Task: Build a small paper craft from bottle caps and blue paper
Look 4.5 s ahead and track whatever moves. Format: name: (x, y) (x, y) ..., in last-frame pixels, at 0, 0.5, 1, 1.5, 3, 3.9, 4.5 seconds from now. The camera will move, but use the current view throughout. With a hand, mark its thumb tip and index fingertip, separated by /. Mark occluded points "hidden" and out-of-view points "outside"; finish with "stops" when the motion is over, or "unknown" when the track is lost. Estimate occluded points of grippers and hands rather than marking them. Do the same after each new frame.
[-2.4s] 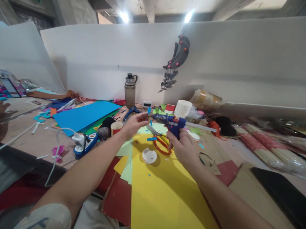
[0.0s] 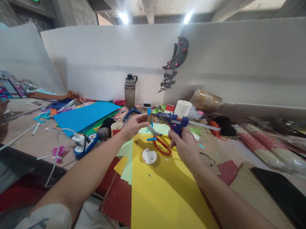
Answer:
blue hot glue gun: (176, 122) (176, 121) (182, 120) (176, 125) (175, 128) (160, 132) (160, 132)
brown disc with blue paper strip: (150, 116) (150, 116) (148, 114) (147, 115) (145, 125) (155, 117) (158, 128)
left hand: (150, 124)/(152, 115) (151, 124)/(151, 115) (148, 119)/(149, 113) (146, 114)/(146, 117) (150, 120)/(145, 123) (150, 121)/(149, 123) (158, 124)/(157, 124)
right hand: (170, 129)/(172, 133) (169, 129)/(172, 134) (174, 127)/(175, 131) (171, 130)/(174, 131) (170, 130)/(174, 131) (164, 126)/(164, 129) (162, 127)/(164, 131)

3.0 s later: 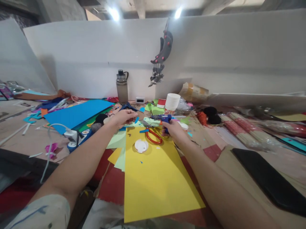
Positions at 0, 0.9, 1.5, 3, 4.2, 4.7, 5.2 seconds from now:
blue hot glue gun: (164, 120) (151, 124) (151, 124) (151, 124) (151, 124) (151, 124) (161, 123)
brown disc with blue paper strip: (136, 118) (144, 109) (148, 120) (148, 123) (146, 124) (141, 117) (139, 115)
left hand: (140, 114)/(137, 117) (140, 114)/(140, 116) (148, 116)/(147, 116) (148, 120)/(146, 124) (149, 121)/(147, 121) (144, 112)/(142, 115) (142, 110)/(140, 113)
right hand: (161, 122)/(164, 123) (154, 118)/(154, 120) (152, 119)/(154, 123) (151, 123)/(151, 126) (151, 122)/(152, 126) (181, 104)/(180, 105) (163, 127)/(167, 126)

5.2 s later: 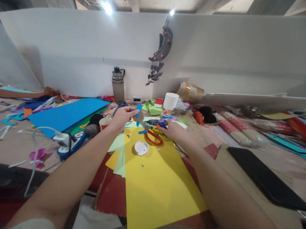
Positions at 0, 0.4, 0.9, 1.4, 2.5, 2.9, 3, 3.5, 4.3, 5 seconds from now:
blue hot glue gun: (161, 123) (172, 111) (185, 117) (197, 123) (198, 126) stops
brown disc with blue paper strip: (138, 115) (139, 116) (140, 115) (138, 113) (130, 106) (132, 108) (133, 107) (131, 106) (132, 108) (133, 109)
dark green pencil: hidden hidden hidden hidden (184, 142) (184, 142) (184, 142) (184, 142) (184, 142) (181, 136)
left hand: (141, 110)/(139, 113) (142, 112)/(139, 114) (142, 111)/(139, 114) (141, 109)/(139, 111) (132, 103)/(130, 106) (135, 104)/(132, 107) (135, 104)/(132, 107) (133, 103)/(131, 106) (134, 104)/(131, 106) (136, 105)/(132, 107)
right hand: (162, 127)/(165, 126) (174, 117)/(177, 110) unknown

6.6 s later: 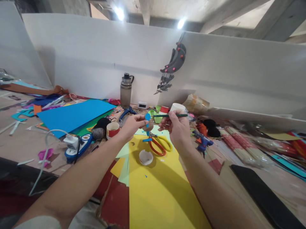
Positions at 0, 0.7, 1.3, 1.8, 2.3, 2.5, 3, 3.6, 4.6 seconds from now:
dark green pencil: (170, 116) (171, 117) (171, 124) (171, 125) (169, 126) (170, 126) (169, 126) (168, 127) (172, 125)
left hand: (151, 121)/(149, 121) (150, 121)/(148, 120) (153, 123)/(152, 121) (153, 122)/(153, 122) (152, 124)/(153, 123) (152, 123)/(153, 123) (153, 125)/(155, 123) (152, 125)/(156, 122) (150, 125)/(151, 123)
right hand: (169, 110)/(172, 114) (168, 113)/(169, 114) (159, 119)/(158, 119) (157, 122)/(159, 121) (156, 122)/(158, 123) (156, 122)/(158, 123) (155, 123)/(157, 124) (156, 123)/(157, 124) (158, 120)/(161, 121)

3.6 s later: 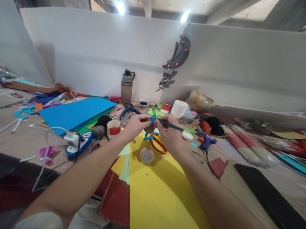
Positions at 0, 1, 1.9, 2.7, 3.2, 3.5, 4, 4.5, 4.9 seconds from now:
brown disc with blue paper strip: (151, 125) (148, 126) (151, 134) (150, 125) (145, 136) (146, 138) (145, 141) (147, 143) (145, 145)
dark green pencil: (170, 125) (174, 122) (176, 125) (174, 128) (159, 138) (160, 138) (164, 122) (161, 125) (159, 127)
left hand: (154, 122)/(157, 120) (151, 123)/(152, 121) (155, 129)/(151, 132) (150, 121)/(147, 123) (147, 132)/(144, 132) (147, 134)/(145, 135) (146, 138)/(145, 135) (146, 141)/(145, 139) (145, 141)/(144, 141)
right hand: (157, 121)/(158, 122) (159, 118)/(163, 119) (163, 122)/(167, 124) (161, 126)/(161, 128) (154, 140)/(154, 138) (156, 139)/(156, 137) (152, 124)/(151, 128) (151, 126)/(152, 129) (149, 128)/(150, 131)

